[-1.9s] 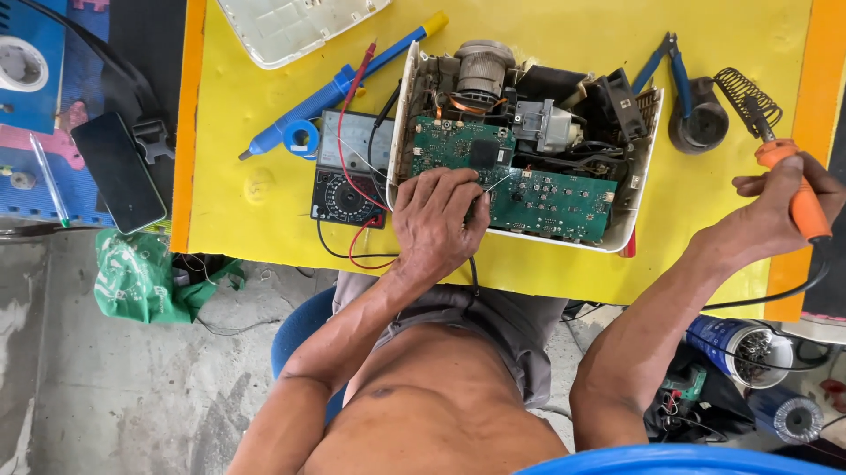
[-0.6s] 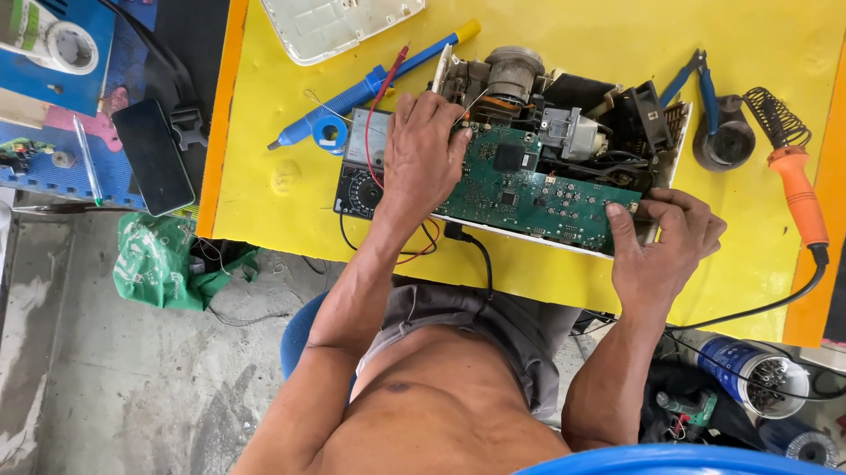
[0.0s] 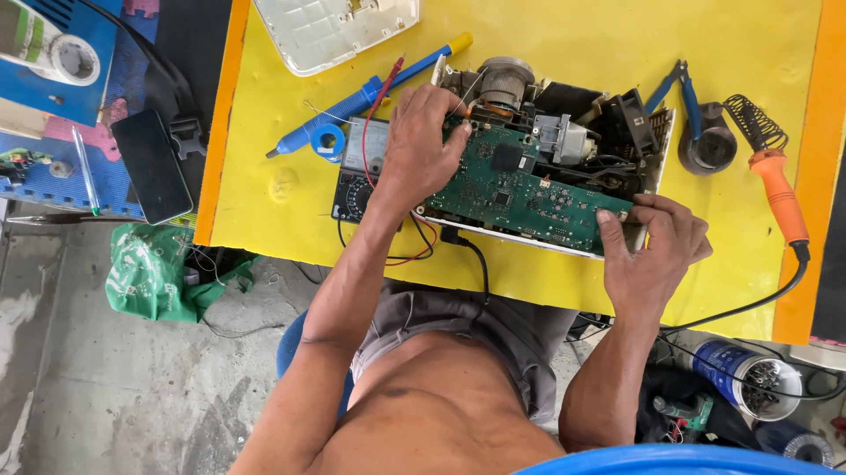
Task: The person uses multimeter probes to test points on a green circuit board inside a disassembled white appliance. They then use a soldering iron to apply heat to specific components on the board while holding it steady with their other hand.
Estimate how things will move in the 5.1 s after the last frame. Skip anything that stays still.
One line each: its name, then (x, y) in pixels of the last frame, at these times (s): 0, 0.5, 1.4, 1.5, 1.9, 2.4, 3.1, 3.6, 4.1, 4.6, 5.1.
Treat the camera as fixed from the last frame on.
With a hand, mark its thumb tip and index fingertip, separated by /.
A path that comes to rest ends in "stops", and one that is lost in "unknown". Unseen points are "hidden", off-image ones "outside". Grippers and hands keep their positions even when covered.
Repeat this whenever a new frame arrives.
green circuit board: (524, 189) (518, 190) (519, 185) (518, 184) (521, 185) (529, 183) (527, 186) (532, 185) (536, 183) (547, 182) (526, 193)
thin solder wire: (354, 125) (354, 116) (368, 201) (370, 201) (336, 175) stops
left hand: (466, 128)/(461, 117) (460, 122)/(455, 115) (457, 189)/(438, 164) (457, 192)/(437, 161) (451, 181)/(436, 153) (444, 172)/(440, 141) (453, 222)/(446, 154) (459, 208)/(447, 173) (466, 182)/(452, 151) (471, 161)/(455, 129) (456, 217)/(443, 186)
right hand: (600, 212)/(629, 220) (613, 205)/(625, 218) (607, 220)/(634, 206) (608, 217)/(631, 203) (616, 215)/(631, 204) (631, 208)/(639, 197) (635, 201)/(631, 182) (637, 197)/(629, 187) (645, 187)/(626, 191) (652, 201)/(627, 183) (602, 235)/(623, 195)

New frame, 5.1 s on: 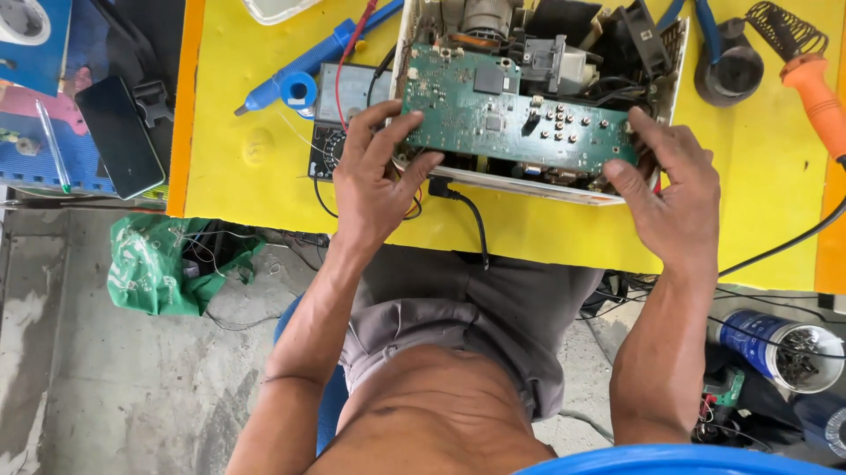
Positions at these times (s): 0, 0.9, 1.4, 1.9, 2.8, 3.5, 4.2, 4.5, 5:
green circuit board: (516, 119) (521, 112) (511, 112) (518, 110) (517, 120) (518, 133) (526, 124) (519, 150) (519, 176)
open white projector: (537, 90) (537, 90) (537, 90) (537, 90) (537, 90) (537, 94) (556, 58) (560, 76) (558, 98)
left hand: (438, 155)/(419, 117) (424, 127)/(408, 83) (436, 124)/(414, 93) (436, 117)/(419, 82) (440, 146)/(416, 87) (424, 80)/(393, 87) (422, 82)/(397, 54) (423, 116)/(392, 77) (450, 75)/outside
right hand: (609, 165)/(632, 117) (593, 152)/(633, 117) (592, 142)/(618, 115) (599, 138)/(629, 110) (590, 159)/(628, 109) (656, 139)/(647, 140) (683, 145)/(680, 121) (665, 183)/(688, 153) (654, 191)/(692, 173)

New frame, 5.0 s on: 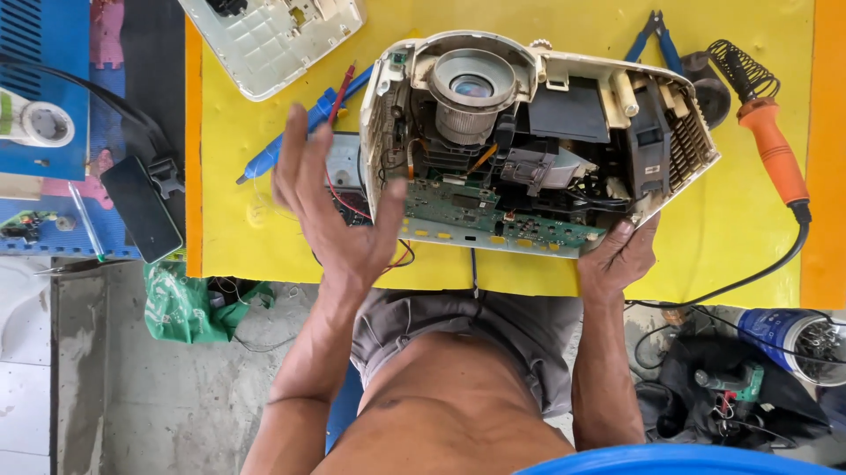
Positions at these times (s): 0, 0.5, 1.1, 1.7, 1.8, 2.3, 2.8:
green circuit board: (494, 219) (495, 223) (468, 227) (458, 219) (455, 217) (439, 221) (440, 225)
open white projector: (526, 142) (529, 145) (515, 146) (511, 143) stops
left hand: (400, 176)/(325, 130) (386, 114)/(382, 55) (377, 131)/(365, 64) (384, 131)/(365, 64) (385, 128)/(363, 63) (384, 136)/(359, 71) (388, 137)/(356, 73)
right hand: (624, 226)/(657, 210) (637, 237)/(658, 198) (592, 245)/(594, 239) (580, 240)/(583, 233) (573, 241)/(587, 227) (566, 240)/(560, 232) (569, 233)/(570, 235)

